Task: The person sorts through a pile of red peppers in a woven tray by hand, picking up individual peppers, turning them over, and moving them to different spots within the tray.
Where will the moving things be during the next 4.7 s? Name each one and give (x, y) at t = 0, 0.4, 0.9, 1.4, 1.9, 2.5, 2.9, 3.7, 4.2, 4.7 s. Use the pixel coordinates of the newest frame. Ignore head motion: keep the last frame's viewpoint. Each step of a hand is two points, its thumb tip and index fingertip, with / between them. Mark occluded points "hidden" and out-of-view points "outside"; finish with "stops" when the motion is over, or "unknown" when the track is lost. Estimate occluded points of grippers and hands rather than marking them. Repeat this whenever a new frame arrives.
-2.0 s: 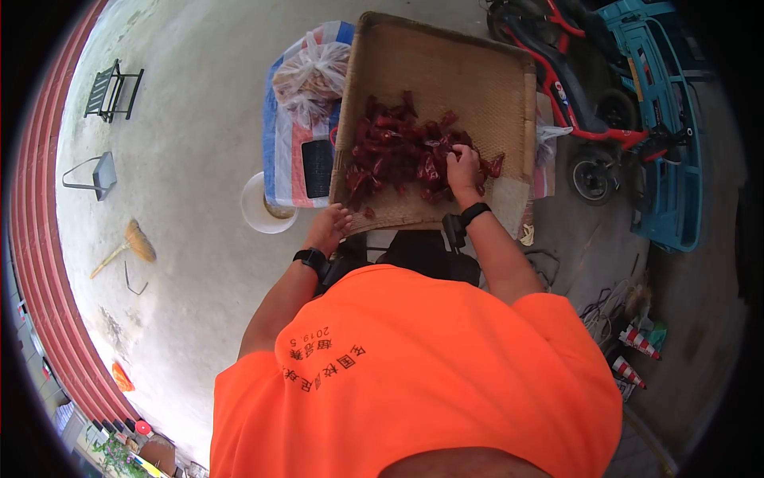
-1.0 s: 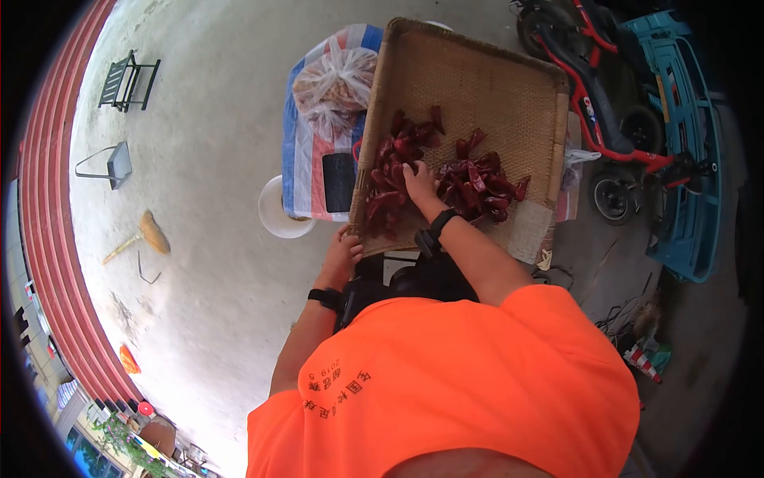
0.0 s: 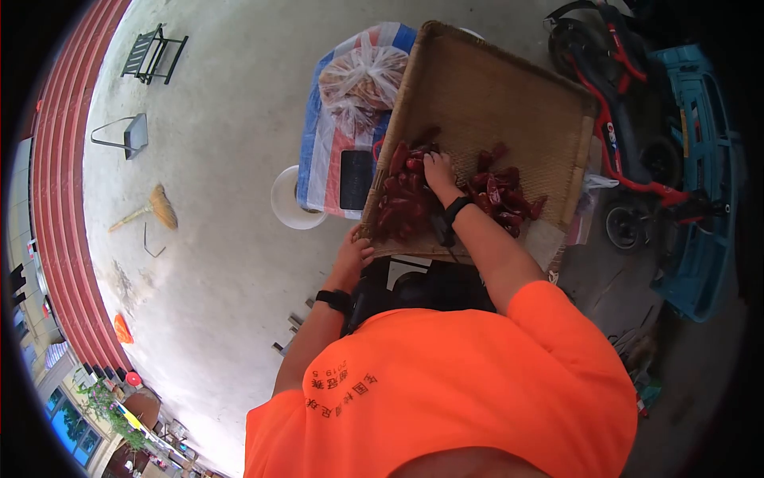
dried red pepper: (427, 158) (449, 175) (419, 233) (420, 244) (412, 224) hidden hidden hidden hidden hidden
dried red pepper: hidden hidden hidden hidden hidden (413, 212) (409, 212) (421, 233) hidden hidden
dried red pepper: hidden hidden hidden hidden hidden hidden hidden hidden (429, 216) (443, 233)
left hand: (368, 242)/(363, 226) (365, 234)/(367, 226) (395, 232)/(400, 228) (401, 239)/(404, 235) (372, 230)/(376, 227) (363, 236)/(369, 235) (364, 235)/(369, 233) (375, 235)/(379, 230) (365, 233)/(372, 230) (367, 233)/(374, 231)
right hand: (428, 155)/(432, 151) (450, 169)/(454, 157) (416, 246)/(417, 231) (437, 254)/(436, 248) (433, 224)/(434, 216) (419, 208)/(421, 203) (413, 211)/(417, 206) (435, 228)/(436, 223) (433, 213)/(435, 204) (450, 223)/(442, 224)

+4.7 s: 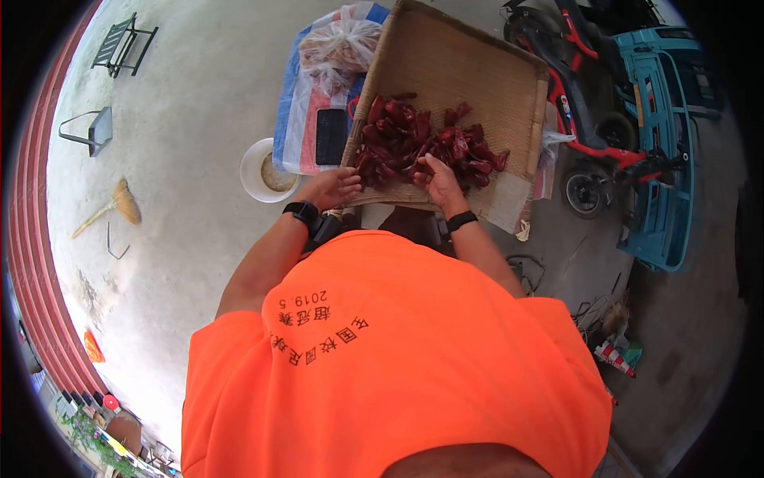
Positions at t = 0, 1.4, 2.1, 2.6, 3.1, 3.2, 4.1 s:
dried red pepper: hidden hidden (416, 141) (368, 176) (379, 185) (397, 179) hidden
left hand: (351, 169)/(356, 172) (354, 178)/(358, 180) (345, 178)/(350, 181) (363, 165)/(372, 166) (365, 186)/(369, 191) (363, 180)/(366, 184) (332, 180)/(338, 181)
right hand: (429, 157)/(422, 160) (421, 138)/(421, 134) (420, 136)/(418, 132) (379, 177)/(370, 176) (389, 188)/(387, 183) (410, 182)/(409, 177) (372, 171)/(372, 166)

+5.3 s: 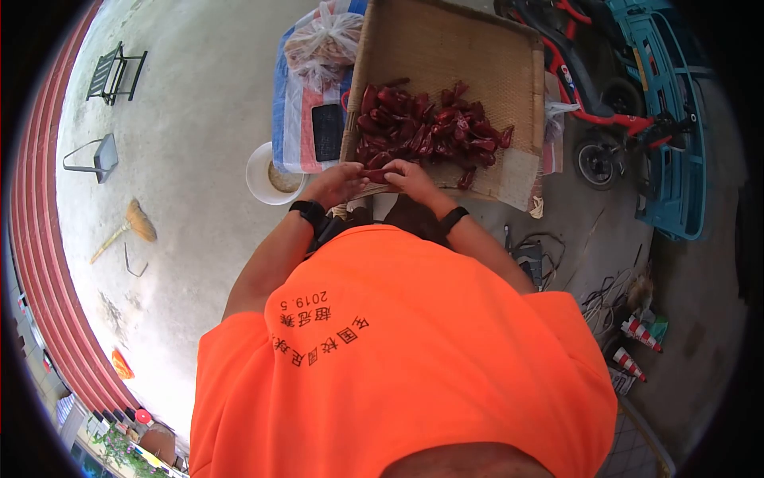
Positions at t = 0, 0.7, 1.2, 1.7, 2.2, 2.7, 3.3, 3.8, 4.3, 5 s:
dried red pepper: hidden hidden (402, 148) (404, 137) (364, 163) (382, 162) hidden hidden hidden hidden
dried red pepper: hidden hidden hidden hidden hidden hidden hidden (362, 153) (358, 158) (363, 174)
left hand: (357, 164)/(360, 164) (340, 171)/(346, 172) (341, 172)/(347, 174) (339, 172)/(345, 173) (363, 169)/(369, 170) (354, 173)/(358, 175) (348, 172)/(353, 175) (334, 179)/(342, 181) (344, 174)/(350, 175) (354, 164)/(363, 170)
right hand: (387, 175)/(385, 173) (409, 168)/(407, 163) (410, 153)/(405, 141) (410, 132)/(407, 129) (375, 157)/(370, 155) (385, 164)/(382, 162) (395, 140)/(394, 134) (370, 145)/(369, 134) (368, 151)/(360, 135) (370, 166)/(363, 161)

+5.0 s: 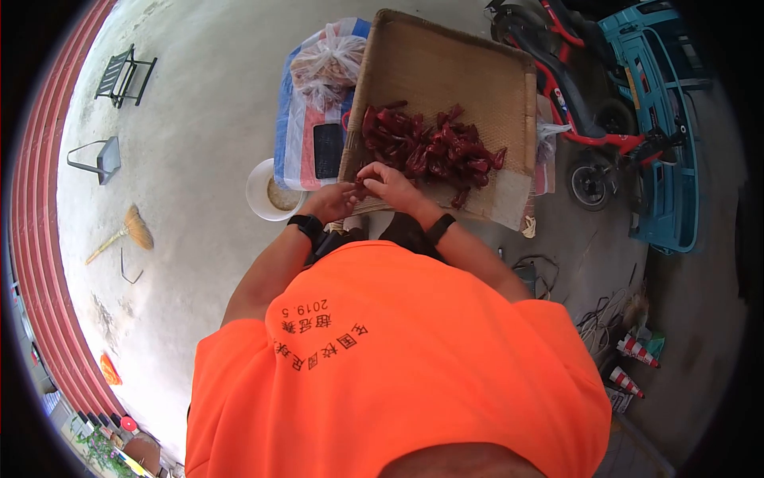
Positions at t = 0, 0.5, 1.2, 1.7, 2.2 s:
dried red pepper: hidden hidden hidden (391, 167) (346, 186)
left hand: (353, 179)/(361, 186) (355, 192)/(357, 186) (346, 187)/(350, 189) (337, 191)/(341, 193) (347, 187)/(352, 187)
right hand: (367, 181)/(361, 177) (368, 193)/(365, 188) (420, 161)/(418, 159) (391, 173)/(394, 163) (358, 192)/(362, 185)

